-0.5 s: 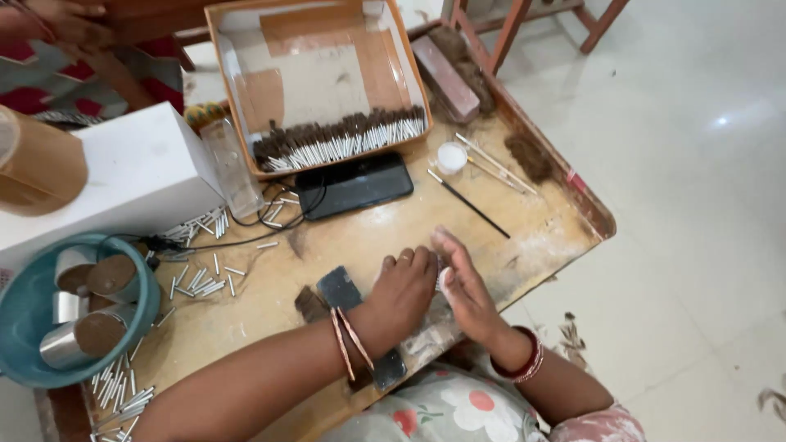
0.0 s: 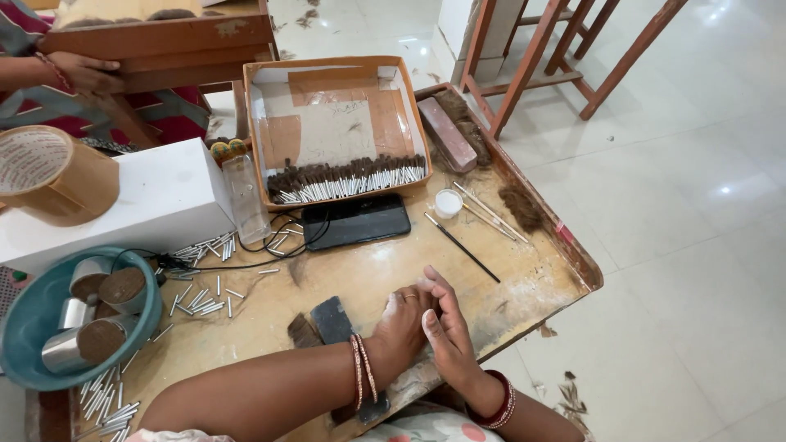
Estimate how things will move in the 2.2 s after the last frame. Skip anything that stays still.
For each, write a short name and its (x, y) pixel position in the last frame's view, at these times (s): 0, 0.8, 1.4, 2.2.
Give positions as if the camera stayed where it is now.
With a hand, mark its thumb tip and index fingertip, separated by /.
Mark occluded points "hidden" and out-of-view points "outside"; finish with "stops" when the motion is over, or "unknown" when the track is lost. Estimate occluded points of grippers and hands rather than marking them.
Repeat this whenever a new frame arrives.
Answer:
small metal ferrule with brown bristles: hidden (413, 293) (363, 266) (370, 280)
left hand: (415, 327)/(418, 295) (436, 297)/(446, 286) (389, 265)/(399, 257) (383, 292)/(397, 286)
right hand: (429, 312)/(423, 280) (411, 323)/(401, 278) (363, 300)/(350, 253) (381, 269)/(378, 269)

